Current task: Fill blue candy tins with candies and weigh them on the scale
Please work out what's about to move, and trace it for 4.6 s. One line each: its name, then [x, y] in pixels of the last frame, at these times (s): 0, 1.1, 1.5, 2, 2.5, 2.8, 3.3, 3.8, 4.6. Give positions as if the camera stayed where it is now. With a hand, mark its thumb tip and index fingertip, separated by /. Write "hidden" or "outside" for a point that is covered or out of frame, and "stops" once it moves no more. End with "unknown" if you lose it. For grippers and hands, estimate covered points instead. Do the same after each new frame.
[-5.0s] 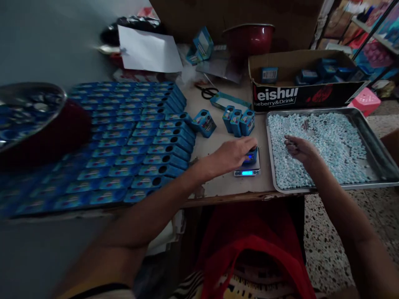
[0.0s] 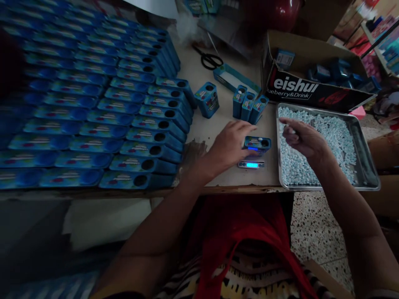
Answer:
blue candy tin: [257, 145] [262, 145] [174, 37] [174, 31] [182, 74] [202, 37] [300, 126] [298, 138] [296, 137]
blue candy tin: [258, 110] [266, 112] [260, 141] [259, 143] stops
left hand: [252, 149]/[256, 129] [262, 150]/[269, 137] [191, 54]/[176, 5] [194, 38]/outside [196, 80]/[188, 66] [218, 44]/[209, 14] [306, 134]/[306, 120] [297, 137]/[304, 135] [292, 134]/[301, 134]
right hand: [281, 121]/[281, 121] [275, 108]/[272, 107] [270, 139]/[266, 141] [276, 140]/[273, 139] [316, 145]/[316, 152] [295, 138]/[301, 123] [291, 137]/[298, 131] [305, 140]/[309, 136] [302, 138]/[306, 131]

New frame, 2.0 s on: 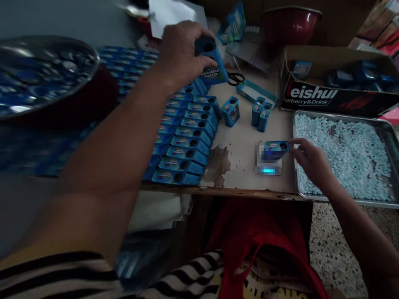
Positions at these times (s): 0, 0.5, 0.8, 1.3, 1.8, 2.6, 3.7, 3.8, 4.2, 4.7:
blue candy tin: [209, 61] [212, 92] [230, 63] [316, 133] [316, 145] [313, 144] [248, 103] [241, 115] [269, 149] [271, 150]
blue candy tin: [276, 149] [274, 150] [274, 150] [274, 150] [274, 150] [274, 150] [274, 150] [272, 149] [312, 124] [281, 126]
left hand: [223, 64]/[209, 36] [222, 95]/[217, 85] [242, 66]/[236, 45] [323, 141]/[323, 127] [314, 144]/[322, 142] [309, 141]/[319, 141] [266, 98]/[248, 85] [256, 113]/[241, 100] [274, 153]/[273, 140] [248, 140]/[243, 129]
right hand: [292, 147]/[289, 145] [336, 152]/[337, 160] [313, 145]/[319, 130] [308, 144]/[316, 138] [323, 147]/[327, 143] [320, 145]/[324, 138] [288, 156]/[288, 135] [279, 160]/[272, 143] [308, 133]/[315, 122] [283, 133]/[283, 121]

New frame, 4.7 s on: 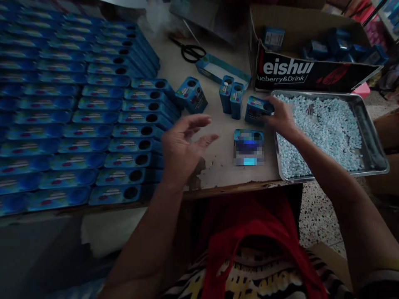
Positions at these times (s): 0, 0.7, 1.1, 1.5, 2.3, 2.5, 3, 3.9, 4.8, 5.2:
blue candy tin: [249, 140] [249, 140] [254, 140] [154, 4] [152, 76] stops
blue candy tin: [258, 110] [256, 110] [256, 110] [256, 110] [262, 111] [259, 109] [252, 139] [251, 137] [289, 128] [274, 128]
left hand: [218, 131]/[209, 118] [217, 127]/[209, 120] [252, 152]/[257, 127] [167, 39]/outside [256, 114]/[261, 103] [252, 116]/[261, 105] [247, 147]/[250, 124] [253, 144]/[237, 110] [289, 137]/[290, 121] [276, 136]/[274, 121]
right hand: [261, 118]/[259, 104] [284, 146]/[284, 137] [295, 132]/[298, 133] [309, 119]/[307, 121] [296, 128]/[294, 127] [292, 151]/[291, 138] [304, 131]/[305, 136] [307, 108]/[297, 115] [331, 80]/[314, 95] [328, 111]/[332, 120]

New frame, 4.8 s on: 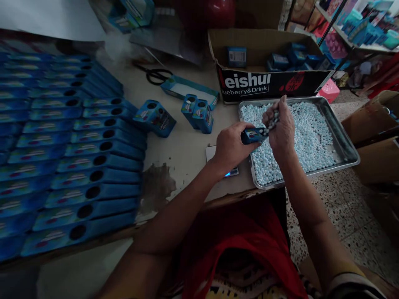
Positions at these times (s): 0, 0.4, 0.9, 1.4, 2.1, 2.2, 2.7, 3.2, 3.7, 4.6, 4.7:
blue candy tin: [254, 135] [238, 138] [212, 151] [208, 153] [208, 153] [208, 153] [245, 145] [246, 146] [246, 144] [232, 135] [166, 88]
left hand: [256, 144]/[254, 128] [243, 144]/[237, 131] [218, 158]/[208, 137] [200, 141]/[195, 132] [203, 158]/[190, 134] [211, 160]/[198, 136] [234, 146]/[246, 140] [236, 147]/[248, 141] [235, 147]/[244, 138] [223, 137]/[225, 126] [182, 98]/[156, 74]
right hand: [276, 87]/[267, 102] [293, 113]/[298, 121] [284, 132]/[287, 130] [280, 132]/[282, 131] [226, 123]/[232, 123] [235, 122]/[240, 123] [260, 136]/[255, 140] [249, 144]/[252, 141] [255, 145]/[251, 141] [256, 143]/[256, 141] [267, 133]/[267, 128]

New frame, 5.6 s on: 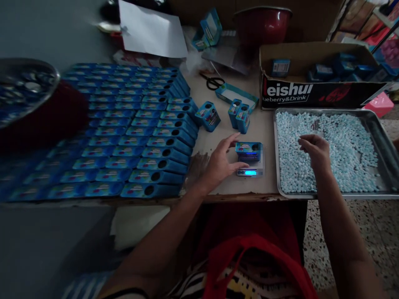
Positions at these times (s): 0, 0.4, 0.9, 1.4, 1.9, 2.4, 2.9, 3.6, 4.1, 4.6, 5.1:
blue candy tin: [248, 151] [247, 150] [247, 150] [210, 121] [183, 99] [182, 94] stops
blue candy tin: [208, 116] [208, 116] [208, 116] [208, 116] [208, 116] [220, 127] [250, 151] [250, 151] [250, 151] [284, 146] [300, 146]
left hand: [244, 159]/[239, 135] [222, 137]/[216, 126] [235, 152]/[236, 123] unknown
right hand: [298, 139]/[299, 139] [294, 143]/[296, 143] [288, 163]/[288, 159] [302, 141]/[308, 143] [306, 142]/[307, 143] [306, 140]/[308, 138] unknown

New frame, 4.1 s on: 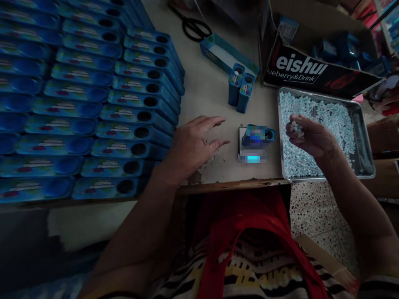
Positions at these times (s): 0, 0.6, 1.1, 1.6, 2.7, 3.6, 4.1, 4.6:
blue candy tin: [259, 136] [303, 136] [314, 136] [285, 125] [257, 137] [267, 132] outside hidden
left hand: [228, 139]/[227, 119] [289, 132]/[301, 131] [306, 125]/[306, 131] [276, 129]/[272, 116] [208, 146]/[194, 123] [267, 138]/[270, 127] outside [200, 61]/[183, 33]
right hand: [288, 118]/[294, 120] [315, 123]/[302, 127] [301, 134]/[298, 131] [297, 132]/[299, 129] [296, 114]/[296, 112] [287, 125]/[287, 120] [252, 95]/[248, 85] [249, 101]/[251, 95]

